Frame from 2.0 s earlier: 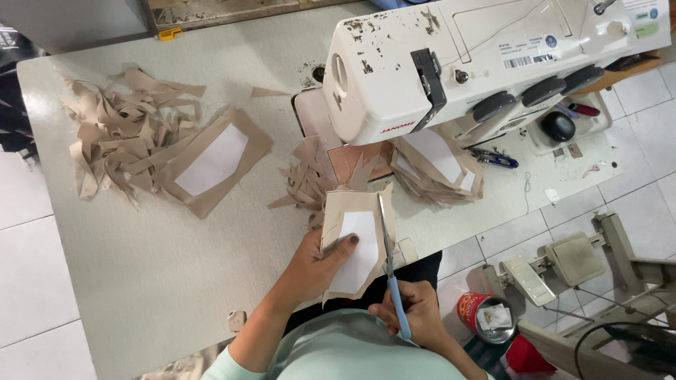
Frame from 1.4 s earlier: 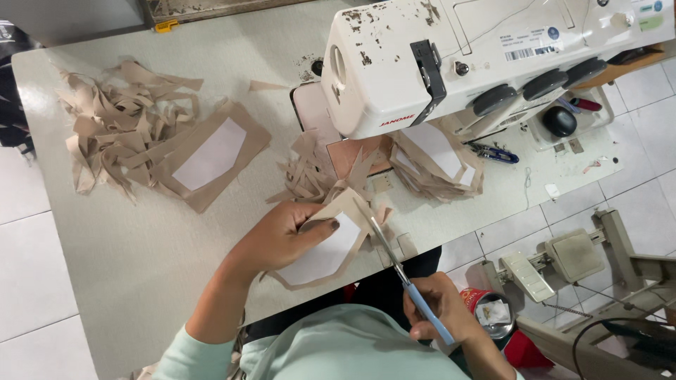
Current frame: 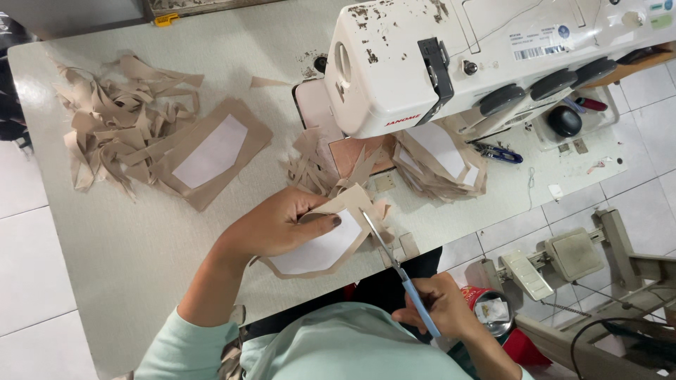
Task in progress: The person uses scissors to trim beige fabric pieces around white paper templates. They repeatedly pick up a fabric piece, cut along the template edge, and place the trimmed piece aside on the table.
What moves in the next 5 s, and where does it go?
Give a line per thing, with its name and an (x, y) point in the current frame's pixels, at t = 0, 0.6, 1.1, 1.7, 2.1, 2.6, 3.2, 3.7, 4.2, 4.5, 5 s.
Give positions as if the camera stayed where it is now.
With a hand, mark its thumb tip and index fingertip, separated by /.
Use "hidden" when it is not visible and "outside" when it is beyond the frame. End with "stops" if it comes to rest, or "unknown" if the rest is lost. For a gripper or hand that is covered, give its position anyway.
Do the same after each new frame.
blue-handled scissors: (402, 274) (400, 272) (398, 272) (395, 270) (395, 269) (393, 268) (412, 260) (476, 249) (447, 241) (451, 232) (429, 255)
beige fabric piece with white template: (319, 241) (322, 249) (320, 247) (321, 255) (318, 254) (321, 258) (307, 233) (443, 163) (432, 162) stops
left hand: (336, 225)/(339, 240) (344, 237)/(333, 251) (340, 234)/(339, 247) (344, 243)/(326, 253) (340, 240)/(326, 253) (346, 246)/(329, 261) (322, 222)/(295, 236) (417, 154)/(415, 143) (380, 180)/(384, 153) (259, 163)/(249, 139) (214, 154)/(200, 144)
right hand: (391, 321)/(419, 323) (395, 329)/(413, 319) (385, 315)/(414, 318) (384, 317)/(408, 312) (381, 311)/(411, 313) (383, 317)/(405, 310) (401, 313)/(418, 309) (452, 290)/(455, 301) (432, 272)/(446, 287) (435, 264)/(445, 277) (416, 293)/(432, 303)

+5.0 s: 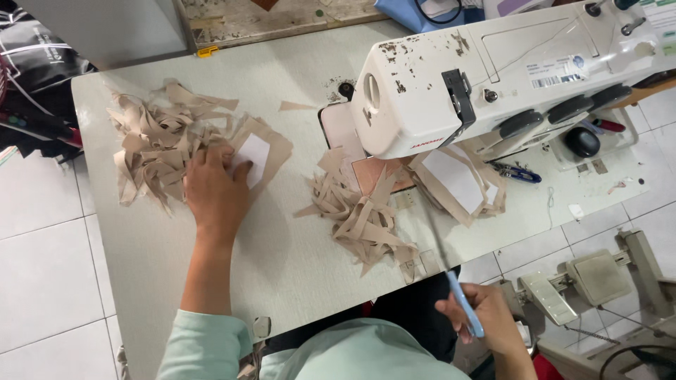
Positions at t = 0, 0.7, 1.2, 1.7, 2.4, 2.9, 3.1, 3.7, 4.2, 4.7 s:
blue-handled scissors: (449, 272) (396, 268) (412, 264) (398, 283) (402, 287) (408, 289) (409, 290) (405, 288) (402, 287) (410, 289)
beige fabric piece with white template: (242, 163) (243, 164) (260, 160) (298, 185) (314, 213) (318, 219) (320, 218) (315, 217) (308, 215) (320, 225)
left hand: (245, 172)/(232, 163) (238, 171)/(235, 170) (261, 171)/(248, 170) (306, 198)/(305, 177) (342, 222)/(293, 192) (361, 231)/(295, 196) (366, 230)/(295, 193) (370, 227)/(290, 186) (364, 223)/(281, 183) (373, 232)/(300, 195)
right hand: (437, 310)/(453, 321) (386, 307)/(404, 312) (396, 307)/(419, 313) (384, 333)/(397, 324) (394, 345)/(399, 328) (398, 352)/(406, 334) (398, 350)/(406, 333) (386, 332)/(407, 334) (379, 331)/(407, 339) (391, 340)/(408, 339)

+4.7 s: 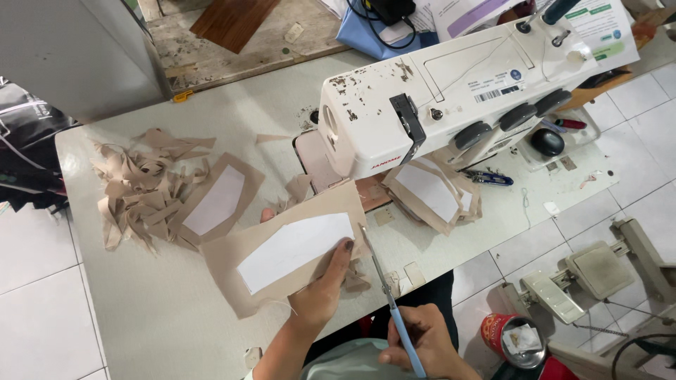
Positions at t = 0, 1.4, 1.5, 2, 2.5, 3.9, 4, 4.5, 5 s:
blue-handled scissors: (392, 302) (394, 301) (394, 301) (390, 300) (395, 300) (395, 300) (396, 302) (406, 312) (401, 313)
beige fabric piece with white template: (290, 249) (304, 261) (304, 262) (302, 262) (313, 267) (316, 266) (315, 263) (321, 251) (317, 248)
left hand: (346, 250)/(271, 222) (356, 260)/(289, 230) (360, 264)/(293, 230) (358, 266)/(300, 231) (371, 275)/(317, 237) (367, 275)/(323, 239) (341, 265)/(334, 299) (341, 266)/(344, 251) (336, 271)/(343, 262)
right hand: (377, 356)/(396, 353) (381, 356)/(399, 352) (380, 356)/(398, 350) (371, 346)/(397, 350) (384, 357)/(398, 349) (377, 345)/(402, 351) (380, 350)/(403, 352) (412, 374)/(414, 362) (410, 378)/(412, 362)

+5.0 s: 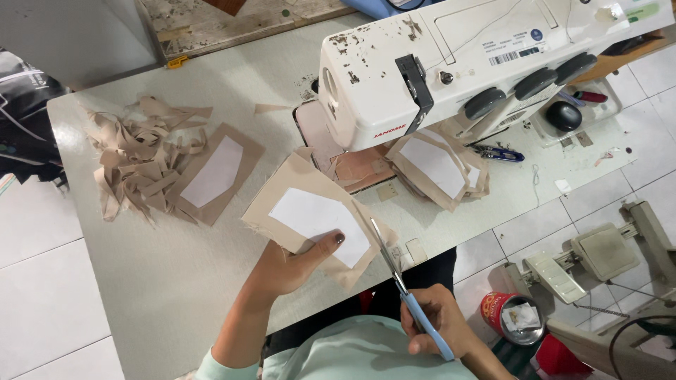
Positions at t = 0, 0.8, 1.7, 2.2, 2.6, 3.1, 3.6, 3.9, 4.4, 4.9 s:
blue-handled scissors: (404, 289) (392, 288) (393, 284) (391, 281) (393, 282) (393, 278) stops
left hand: (338, 245)/(345, 237) (327, 235)/(335, 217) (332, 242)/(340, 226) (336, 246)/(340, 235) (338, 247)/(343, 228) (347, 255)/(349, 232) (345, 253)/(349, 229) (343, 253)/(344, 226) (341, 250)/(344, 226) (343, 254)/(347, 234)
right hand: (410, 352)/(413, 337) (385, 341)/(402, 332) (382, 339)/(399, 328) (373, 327)/(400, 327) (379, 333)/(404, 333) (381, 334)/(400, 323) (375, 324)/(398, 322) (373, 319)/(400, 323) (373, 322)/(400, 324) (376, 327)/(395, 320)

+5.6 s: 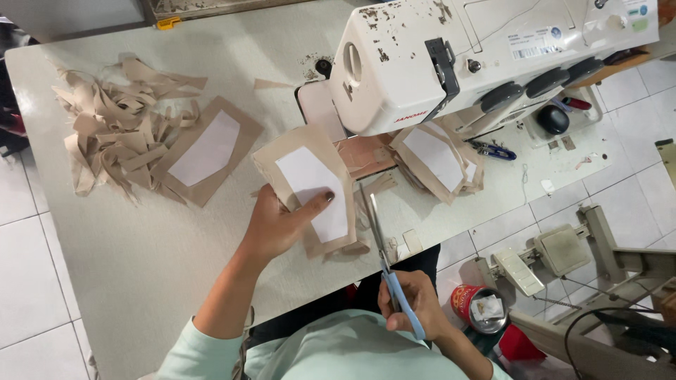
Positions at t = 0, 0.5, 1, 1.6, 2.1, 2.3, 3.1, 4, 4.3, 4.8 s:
beige fabric piece with white template: (312, 191) (323, 204) stops
left hand: (328, 203)/(327, 191) (334, 216)/(333, 207) (337, 222)/(335, 212) (336, 220)/(337, 208) (335, 212)/(335, 207) (338, 209)/(340, 202) (340, 207)/(339, 201) (338, 209)/(331, 193) (343, 211)/(339, 198) (341, 210)/(338, 198)
right hand: (388, 330)/(388, 312) (385, 329)/(395, 309) (376, 328)/(395, 318) (375, 313)/(399, 313) (394, 325)/(394, 308) (378, 320)/(384, 301) (369, 312)/(381, 303) (375, 322)/(382, 309) (371, 314)/(382, 302) (359, 299)/(386, 305)

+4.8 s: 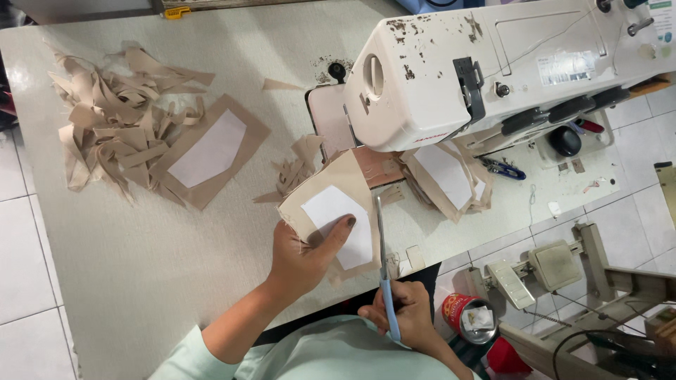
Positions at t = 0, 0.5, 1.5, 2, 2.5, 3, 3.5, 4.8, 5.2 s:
blue-handled scissors: (384, 277) (391, 286) (388, 282) (388, 284) (387, 277) (387, 277) (388, 278) (396, 287) (397, 285)
beige fabric piece with white template: (335, 221) (335, 225) (337, 229) (342, 231) (347, 235) (348, 234) (348, 241) (326, 243) (320, 256)
left hand: (351, 227)/(348, 213) (342, 225)/(341, 225) (345, 230)/(343, 230) (347, 225)/(344, 237) (354, 228)/(352, 236) (354, 226)/(353, 229) (355, 226)/(347, 243) (338, 223)/(336, 241) (344, 239)/(312, 251)
right hand: (358, 314)/(386, 321) (387, 347)/(396, 327) (372, 329)/(395, 330) (372, 337)/(392, 331) (371, 328)/(386, 321) (365, 317)/(388, 326) (374, 332)/(387, 325) (400, 345)/(400, 330) (400, 344)/(407, 327)

